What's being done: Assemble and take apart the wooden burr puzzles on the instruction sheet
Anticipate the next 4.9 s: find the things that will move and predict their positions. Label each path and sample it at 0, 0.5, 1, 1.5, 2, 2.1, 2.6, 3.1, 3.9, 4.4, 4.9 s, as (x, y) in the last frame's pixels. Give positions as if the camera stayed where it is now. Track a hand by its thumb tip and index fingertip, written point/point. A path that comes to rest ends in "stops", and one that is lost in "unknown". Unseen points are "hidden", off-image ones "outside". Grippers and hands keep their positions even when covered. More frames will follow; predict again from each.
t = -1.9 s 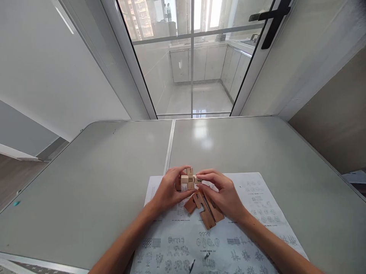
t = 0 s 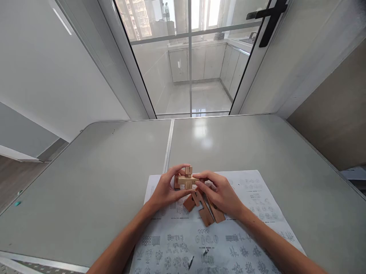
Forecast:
light wooden burr puzzle: (188, 178) (172, 163) (183, 171) (182, 168) (182, 170) (183, 172) (187, 177) (188, 179) (190, 179) (185, 174) (187, 176)
light notched wooden block: (177, 183) (177, 183) (192, 182) (195, 181) (199, 168) (200, 166) (198, 167) (195, 171) (196, 174) (195, 174) (201, 172)
left hand: (195, 192)/(189, 167) (178, 167)/(171, 155) (190, 180)/(184, 162) (190, 179)/(181, 158) (191, 181)/(181, 159) (192, 183)/(182, 160) (195, 189)/(188, 164) (195, 192)/(190, 166) (195, 189)/(193, 164) (184, 175)/(186, 160) (182, 170)/(190, 169)
right hand: (198, 182)/(193, 179) (199, 177)/(197, 176) (195, 187)/(191, 175) (191, 182)/(191, 181) (207, 167)/(203, 173) (209, 166)/(202, 171) (206, 169)/(198, 165) (199, 176)/(194, 173) (199, 176)/(196, 177) (199, 177)/(200, 177) (206, 171)/(203, 169)

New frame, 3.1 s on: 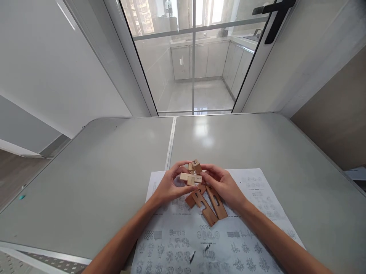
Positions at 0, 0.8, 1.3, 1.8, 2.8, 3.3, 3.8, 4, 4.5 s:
light wooden burr puzzle: (190, 176) (192, 176) (187, 171) (189, 173) (194, 176) (195, 178) (193, 179) (194, 180) (209, 162)
left hand: (197, 188)/(192, 163) (198, 186)/(195, 161) (186, 171)/(188, 157) (184, 166)/(192, 166) (187, 169)/(192, 171) (202, 193)/(199, 169) (202, 192)/(198, 168) (202, 192)/(200, 169) (196, 182)/(192, 160)
right hand: (201, 172)/(196, 169) (201, 172)/(198, 173) (202, 174)/(202, 174) (208, 168)/(205, 165) (196, 183)/(197, 173) (198, 183)/(197, 172) (201, 174)/(197, 181) (202, 174)/(202, 185) (218, 157)/(212, 165)

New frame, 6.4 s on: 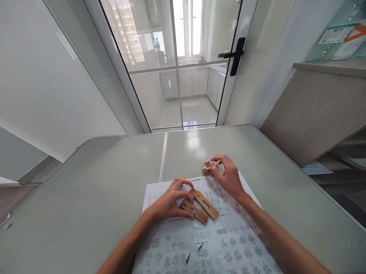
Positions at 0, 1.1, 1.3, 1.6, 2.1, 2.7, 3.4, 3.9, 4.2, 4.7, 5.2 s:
brown wooden plank with closed slot: (206, 205) (212, 206) (217, 209) (217, 214) (214, 218) (212, 224) (209, 223) (207, 222) (203, 224) (200, 230) (181, 225)
brown wooden plank with side notch: (195, 212) (195, 224) (195, 223) (195, 224) (197, 227) (203, 239) (197, 238) (198, 234) (197, 236) (201, 236) (182, 237)
left hand: (194, 223)/(192, 206) (187, 231)/(192, 227) (189, 231)/(191, 226) (188, 232)/(190, 227) (189, 235)/(193, 228) (193, 246)/(199, 233) (191, 243)/(197, 231) (192, 242)/(198, 232) (193, 241)/(198, 232) (200, 244)/(202, 235) (183, 235)/(186, 230)
right hand: (213, 164)/(211, 163) (217, 212)/(214, 221) (226, 216)/(216, 226) (222, 223)/(210, 218) (221, 231)/(210, 221) (219, 236)/(210, 221) (216, 236)/(208, 213) (216, 234)/(206, 212) (216, 240)/(203, 216) (214, 241)/(201, 219) (206, 221)/(198, 202)

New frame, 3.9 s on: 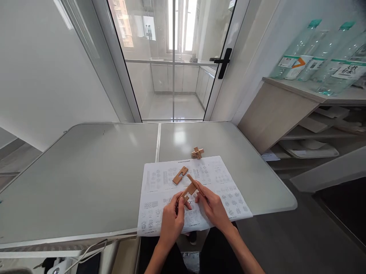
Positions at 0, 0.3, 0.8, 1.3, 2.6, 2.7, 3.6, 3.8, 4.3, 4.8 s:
brown wooden plank with closed slot: (195, 185) (192, 185) (189, 189) (176, 186) (163, 186) (164, 186) (162, 188) (163, 189) (163, 192) (158, 186)
brown wooden plank with side notch: (189, 191) (187, 193) (190, 193) (177, 193) (164, 190) (165, 191) (163, 191) (166, 192) (166, 199) (158, 188)
brown wooden plank with side notch: (181, 175) (181, 175) (181, 175) (181, 175) (181, 187) (179, 187) (171, 186) (171, 187) (165, 187) (159, 187)
left hand: (184, 197)/(187, 194) (184, 197)/(187, 195) (190, 198)/(191, 196) (178, 192)/(179, 193) (162, 192)/(164, 192) (163, 192)/(164, 193) (165, 194)/(167, 196) (169, 195)/(169, 197) (170, 196)/(170, 203) (160, 193)/(164, 199)
right hand: (200, 194)/(194, 180) (200, 196)/(192, 181) (199, 197)/(191, 183) (194, 184)/(189, 172) (185, 181)/(188, 185) (183, 180)/(186, 185) (180, 179)/(182, 185) (180, 180)/(181, 187) (170, 185)/(170, 191) (156, 175)/(156, 166)

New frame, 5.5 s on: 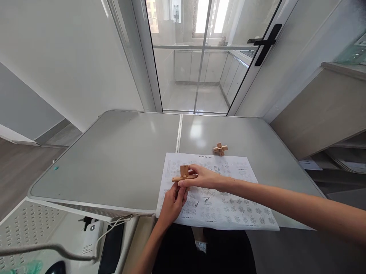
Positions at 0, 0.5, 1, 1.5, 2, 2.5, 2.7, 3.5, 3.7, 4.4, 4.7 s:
brown wooden plank with closed slot: (184, 178) (190, 181) (233, 164) (239, 162) stops
brown wooden plank with side notch: (184, 176) (189, 179) (233, 162) (238, 160) stops
brown wooden plank with side notch: (185, 177) (190, 181) (234, 164) (239, 162) stops
left hand: (186, 185)/(187, 190) (189, 187)/(189, 192) (192, 189)/(194, 190) (180, 181)/(178, 173) (166, 160)/(160, 150) (165, 152)/(162, 144) stops
right hand: (178, 186)/(181, 179) (186, 191)/(184, 180) (229, 169)/(229, 159) (234, 164)/(238, 154) (240, 199)/(235, 184) (237, 204)/(227, 185) (237, 203)/(227, 184) (238, 204)/(224, 184) stops

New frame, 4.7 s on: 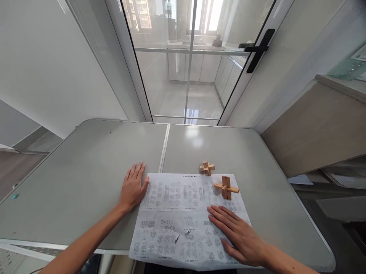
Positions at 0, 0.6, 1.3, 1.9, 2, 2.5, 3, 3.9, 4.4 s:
light wooden burr puzzle: (207, 168) (207, 168) (207, 168) (207, 168) (207, 168) (203, 170) (182, 233) (195, 249) (192, 239)
left hand: (147, 177)/(146, 164) (147, 178)/(145, 165) (148, 182)/(145, 169) (151, 221)/(143, 202) (151, 222)/(143, 203) (150, 222)/(145, 203) (187, 258)/(179, 213) (191, 244)/(203, 239) (186, 225)/(199, 233)
right hand: (227, 238)/(209, 218) (227, 238)/(208, 218) (228, 237)/(209, 219) (222, 211)/(209, 204) (223, 188)/(214, 179) (210, 170)/(210, 175) (195, 239)/(190, 237) (208, 253)/(198, 246) (204, 246)/(199, 232)

